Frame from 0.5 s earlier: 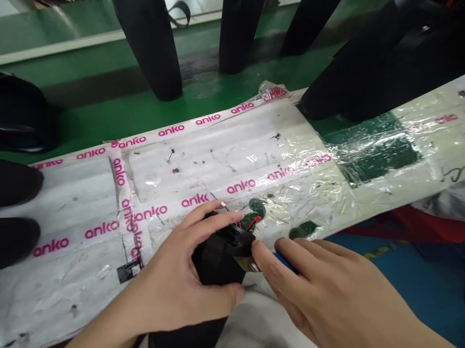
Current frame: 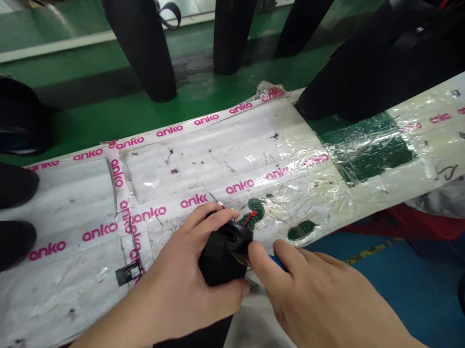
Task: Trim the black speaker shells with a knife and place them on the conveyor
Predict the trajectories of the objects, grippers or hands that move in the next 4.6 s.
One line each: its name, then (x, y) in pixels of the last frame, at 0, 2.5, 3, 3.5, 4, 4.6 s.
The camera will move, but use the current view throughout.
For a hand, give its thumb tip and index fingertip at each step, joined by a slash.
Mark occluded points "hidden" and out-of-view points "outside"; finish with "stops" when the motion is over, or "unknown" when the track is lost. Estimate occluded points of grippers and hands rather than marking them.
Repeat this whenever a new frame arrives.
blue-handled utility knife: (269, 261) hidden (225, 267) (257, 266) (247, 263) (255, 257)
black speaker shell: (218, 271) (208, 300) (170, 287) (219, 280) (217, 273) (219, 270)
left hand: (231, 271)/(247, 221) (219, 268)/(196, 204) (192, 270)/(168, 205) (222, 283)/(214, 218) (221, 281)/(213, 216) (221, 283)/(217, 221)

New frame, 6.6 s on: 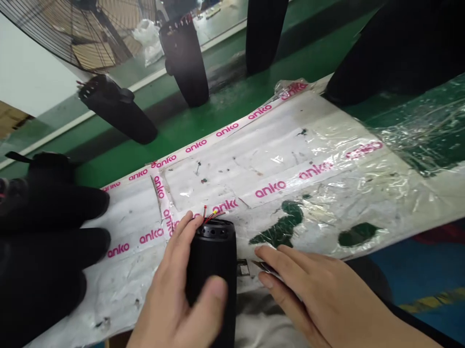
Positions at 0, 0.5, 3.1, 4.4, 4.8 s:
blue-handled utility knife: (273, 274) (298, 276) hidden hidden hidden
black speaker shell: (214, 278) (251, 285) (200, 272) hidden hidden
black speaker shell: (118, 109) (118, 109) (118, 109) (31, 135) hidden
left hand: (214, 264)/(202, 217) (266, 298)/(244, 221) (203, 273)/(186, 227) (52, 123)/(27, 119) (166, 202)/(150, 173)
right hand: (269, 268)/(254, 261) (313, 273)/(289, 259) unknown

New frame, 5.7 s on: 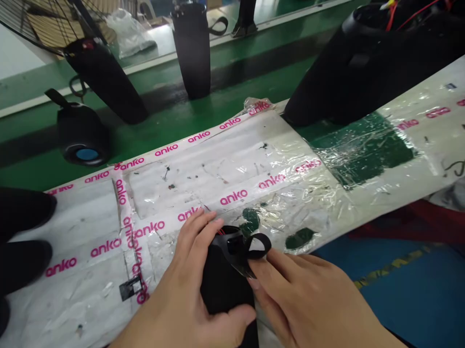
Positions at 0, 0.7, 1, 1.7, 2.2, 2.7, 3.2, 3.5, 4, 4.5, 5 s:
blue-handled utility knife: (254, 275) (261, 265) (258, 260) (256, 279) (253, 282) (247, 276) (242, 268) (239, 265) (246, 259) (252, 267) (235, 258)
black speaker shell: (227, 285) (227, 271) (228, 266) (179, 305) (134, 309) (195, 317) (211, 285) (212, 273) (218, 261) (215, 291) (205, 277)
left hand: (230, 298)/(226, 220) (233, 296)/(228, 230) (233, 292)/(233, 231) (204, 292)/(183, 222) (150, 260)/(139, 209) (222, 295)/(191, 221) (228, 288)/(200, 221) (224, 290)/(204, 224) (230, 284)/(207, 223) (221, 280)/(195, 222) (205, 276)/(187, 220)
right hand: (264, 271)/(245, 263) (282, 280)/(253, 260) (280, 272)/(257, 262) (268, 272)/(248, 266) (244, 276)/(225, 261) (241, 283)/(232, 252) (272, 274)/(239, 256) (278, 285)/(239, 251) (270, 271)/(242, 249) (275, 270)/(249, 256) (259, 258)/(233, 246)

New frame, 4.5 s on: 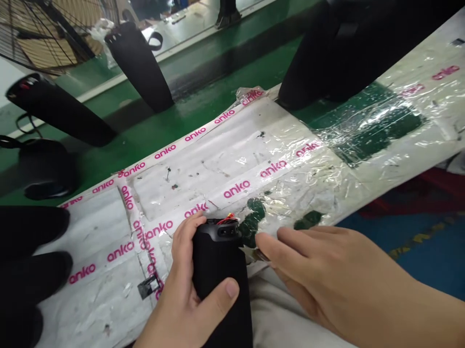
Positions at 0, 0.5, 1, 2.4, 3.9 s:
blue-handled utility knife: (260, 255) (243, 249) (243, 257) (268, 249) (279, 266)
black speaker shell: (221, 278) (215, 273) (181, 284) (222, 266) (235, 276)
left hand: (231, 271)/(200, 219) (215, 269)/(192, 218) (204, 271)/(171, 235) (238, 272)/(219, 222) (246, 257)/(235, 225)
right hand: (284, 256)/(255, 245) (266, 246)/(239, 237) (250, 252)/(234, 247) (287, 249)/(252, 242) (310, 267)/(273, 250)

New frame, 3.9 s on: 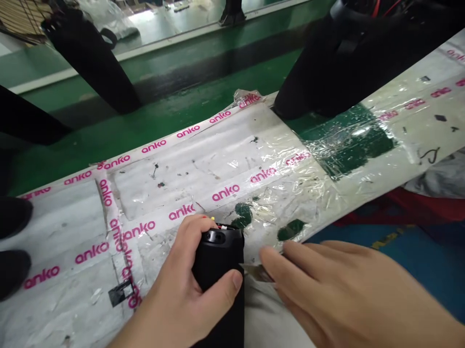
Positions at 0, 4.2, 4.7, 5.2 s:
blue-handled utility knife: (263, 274) (260, 285) (236, 271) (238, 283)
black speaker shell: (94, 63) (207, 289) (194, 294) (188, 296)
left hand: (231, 264)/(223, 229) (204, 266)/(187, 210) (180, 265)/(173, 216) (213, 297)/(196, 228)
right hand: (292, 275)/(259, 257) (250, 277)/(228, 260) (241, 275)/(227, 265) (240, 280)/(228, 265)

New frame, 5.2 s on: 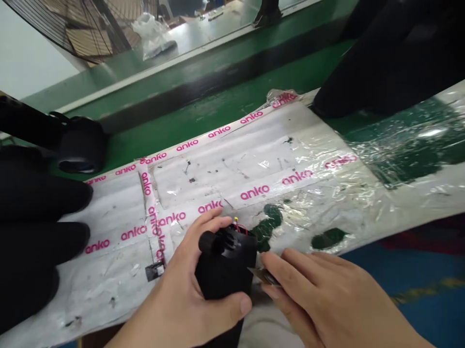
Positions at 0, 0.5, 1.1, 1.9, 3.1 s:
black speaker shell: (224, 276) (241, 281) (245, 275) (246, 272) (244, 279)
left hand: (241, 287)/(226, 220) (250, 297)/(253, 224) (250, 289)/(259, 224) (247, 290)/(256, 223) (252, 283)/(258, 233)
right hand: (272, 274)/(257, 259) (293, 273)/(272, 262) (294, 272)/(276, 272) (290, 272)/(273, 274) (282, 267)/(271, 267)

